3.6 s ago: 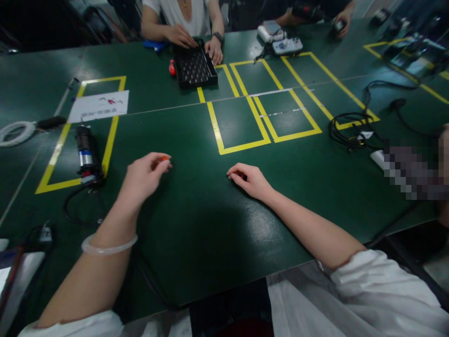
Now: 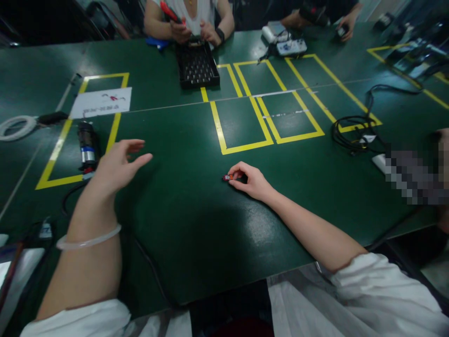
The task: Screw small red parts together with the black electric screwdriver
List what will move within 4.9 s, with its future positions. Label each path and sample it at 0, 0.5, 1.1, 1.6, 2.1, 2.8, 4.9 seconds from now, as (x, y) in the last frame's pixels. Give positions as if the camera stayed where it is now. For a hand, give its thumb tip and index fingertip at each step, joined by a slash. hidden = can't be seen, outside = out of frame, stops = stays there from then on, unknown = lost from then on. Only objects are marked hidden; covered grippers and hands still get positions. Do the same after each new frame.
black electric screwdriver: (88, 151) (116, 149) (142, 148) (216, 152) (216, 152) (217, 151) (81, 148)
small red part with metal piece: (227, 178) (228, 179) (227, 178) (231, 173) (228, 174) (228, 173) (78, 160)

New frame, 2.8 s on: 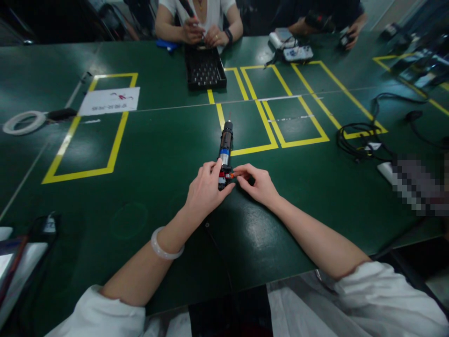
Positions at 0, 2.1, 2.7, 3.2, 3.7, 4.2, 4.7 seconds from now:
black electric screwdriver: (225, 154) (92, 145) stops
small red part with metal piece: (232, 175) (86, 156) (230, 187) (229, 184) stops
left hand: (231, 184)/(222, 160) (103, 155)/(93, 152) (229, 187)/(232, 168) (228, 183)/(229, 185) (230, 190)/(228, 184) stops
right hand: (238, 179)/(233, 173) (234, 184)/(230, 185) (229, 193)/(228, 188) (231, 190)/(231, 184) (231, 187)/(232, 185) (230, 189)/(229, 181) (233, 187)/(231, 186)

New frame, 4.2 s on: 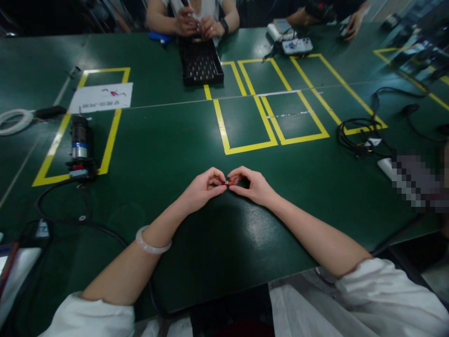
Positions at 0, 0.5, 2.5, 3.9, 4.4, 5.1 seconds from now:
black electric screwdriver: (80, 147) (80, 147) (124, 153) (228, 155) (226, 152) (95, 149)
small red part with metal piece: (228, 183) (229, 183) (229, 180) (231, 175) (221, 175) (100, 170)
left hand: (228, 188)/(225, 182) (229, 189)/(225, 181) (154, 176)/(133, 164) (231, 186)/(221, 161) (224, 177)/(214, 155) (115, 169)/(90, 160)
right hand: (230, 188)/(229, 180) (233, 186)/(230, 185) (233, 185)/(232, 180) (241, 178)/(232, 176) stops

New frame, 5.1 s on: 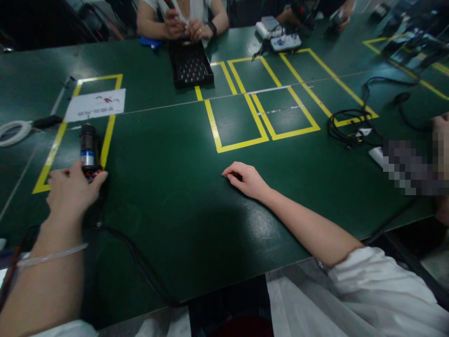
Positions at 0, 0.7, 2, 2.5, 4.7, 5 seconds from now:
black electric screwdriver: (88, 154) (76, 156) (76, 156) (76, 156) (75, 158) (115, 154)
small red part with metal piece: (95, 174) (133, 157) (222, 177) stops
left hand: (110, 172)/(86, 165) (134, 156)/(133, 153) (221, 181)/(220, 180) (222, 185)/(218, 177) (102, 175)/(84, 171) (142, 174)/(120, 161)
right hand: (229, 177)/(224, 178) (229, 177)/(224, 179) (223, 183)/(222, 177) stops

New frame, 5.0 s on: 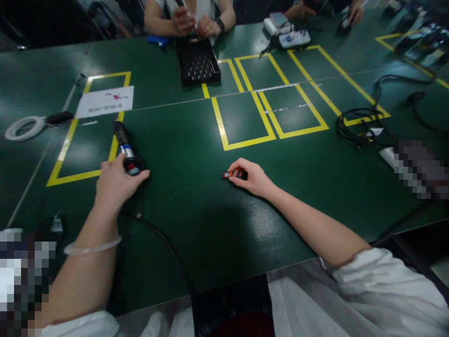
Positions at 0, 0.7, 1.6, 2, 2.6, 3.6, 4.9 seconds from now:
black electric screwdriver: (126, 149) (226, 146) (225, 145) (224, 145) (168, 142) (109, 146) (109, 146)
small red part with metal piece: (227, 174) (236, 167) (232, 170) (229, 170) (170, 164) (106, 152) (229, 173)
left hand: (150, 170)/(129, 157) (232, 178)/(224, 151) (233, 177)/(224, 152) (231, 171)/(222, 150) (178, 165)/(160, 148) (117, 158)/(107, 150) (228, 173)/(228, 176)
right hand: (230, 179)/(230, 175) (238, 171)/(238, 167) (238, 171)/(235, 171) (237, 172)/(233, 171) (237, 174)/(233, 175) (235, 173)/(233, 174) (231, 178)/(230, 172)

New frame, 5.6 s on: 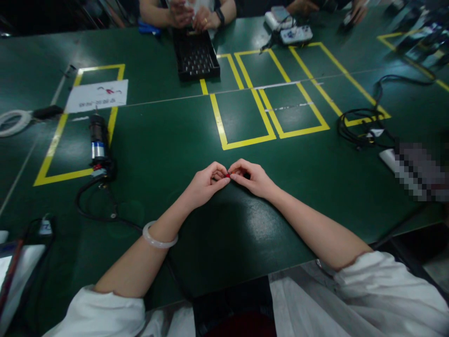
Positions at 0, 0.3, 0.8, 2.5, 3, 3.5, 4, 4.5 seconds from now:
black electric screwdriver: (99, 146) (99, 146) (99, 146) hidden (200, 146) (217, 151) (218, 150) (221, 150)

